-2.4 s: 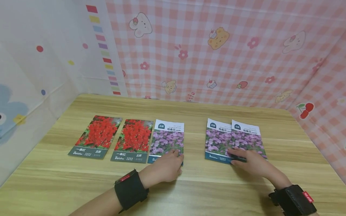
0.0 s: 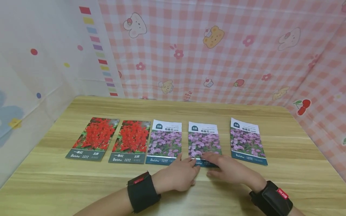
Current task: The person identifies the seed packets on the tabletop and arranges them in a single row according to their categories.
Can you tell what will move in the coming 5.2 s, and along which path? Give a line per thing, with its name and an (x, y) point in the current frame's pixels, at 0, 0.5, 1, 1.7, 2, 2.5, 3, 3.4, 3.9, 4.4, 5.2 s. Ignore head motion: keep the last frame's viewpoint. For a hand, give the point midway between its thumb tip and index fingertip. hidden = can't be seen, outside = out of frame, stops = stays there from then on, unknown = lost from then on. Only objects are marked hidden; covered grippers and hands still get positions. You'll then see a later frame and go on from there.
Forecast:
purple flower seed packet: (247, 140) (247, 140) (247, 140) (247, 140) (247, 140) (247, 140) (247, 140) (246, 141) (246, 140) (241, 142) (231, 146)
left hand: (196, 173) (193, 174) (192, 175) (191, 175) (192, 174) (198, 170) (209, 169) (217, 166) stops
right hand: (202, 162) (210, 161) (210, 163) (208, 161) (208, 161) (216, 155) (235, 146) (247, 146) (250, 148) (244, 150) (236, 154)

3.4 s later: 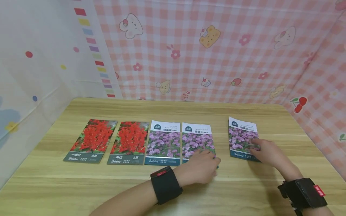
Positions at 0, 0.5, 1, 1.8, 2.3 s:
purple flower seed packet: (244, 139) (245, 139) (240, 141) (229, 145) hidden
right hand: (246, 145) (248, 146) (243, 149) (235, 153) unknown

